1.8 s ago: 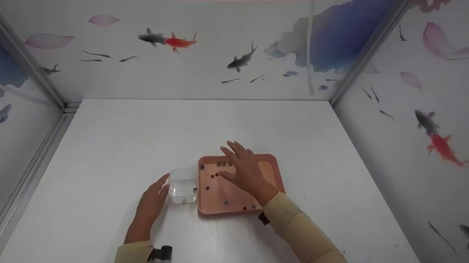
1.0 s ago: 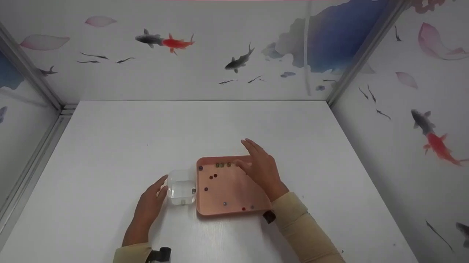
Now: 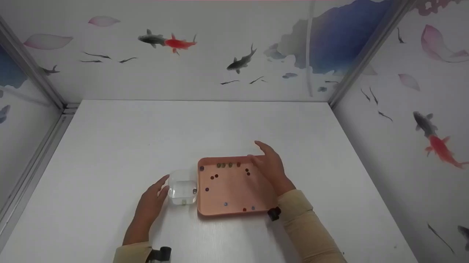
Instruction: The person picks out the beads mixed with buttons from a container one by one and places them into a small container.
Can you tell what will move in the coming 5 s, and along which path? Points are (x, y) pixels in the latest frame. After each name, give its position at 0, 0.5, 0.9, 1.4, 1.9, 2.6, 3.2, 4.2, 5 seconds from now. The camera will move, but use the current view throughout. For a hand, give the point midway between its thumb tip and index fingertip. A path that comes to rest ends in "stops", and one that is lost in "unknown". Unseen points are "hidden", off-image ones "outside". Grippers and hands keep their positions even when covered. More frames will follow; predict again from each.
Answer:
right hand: (255, 149) (257, 151) (258, 153) (257, 158) (257, 161) (255, 163) (253, 162) (255, 166) (252, 163)

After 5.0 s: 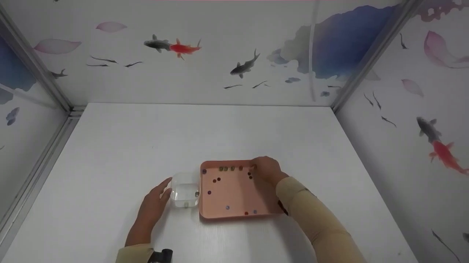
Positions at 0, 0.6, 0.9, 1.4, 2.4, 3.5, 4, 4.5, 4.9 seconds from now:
small glass bead: (253, 167) (253, 163) (252, 163) (252, 162) (250, 159) (242, 159) (235, 160) (228, 162) (223, 164)
right hand: (254, 167) (255, 165) (255, 165) (256, 163) (253, 160) (245, 160) (239, 162) (231, 163) (226, 164)

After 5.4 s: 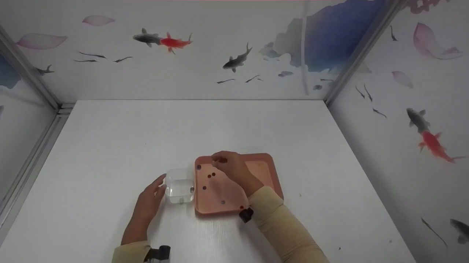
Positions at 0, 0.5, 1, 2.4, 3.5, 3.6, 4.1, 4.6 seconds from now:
small glass bead: (213, 161) (204, 164) (194, 168) (179, 177) hidden hidden (174, 195) (174, 195)
right hand: (215, 161) (207, 165) (198, 170) (184, 178) (182, 179) (181, 178) (177, 174) (181, 172)

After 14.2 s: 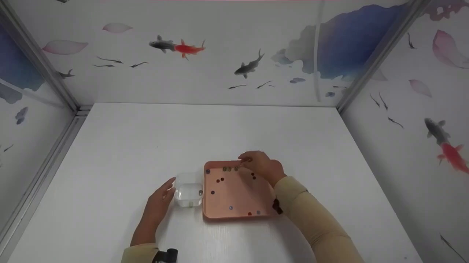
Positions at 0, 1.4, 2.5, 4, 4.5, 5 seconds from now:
small brownish glass bead: (240, 161) (231, 158) (221, 161) (197, 173) (193, 177) (189, 180)
right hand: (244, 163) (235, 156) (224, 159) (201, 172) (196, 176) (193, 180)

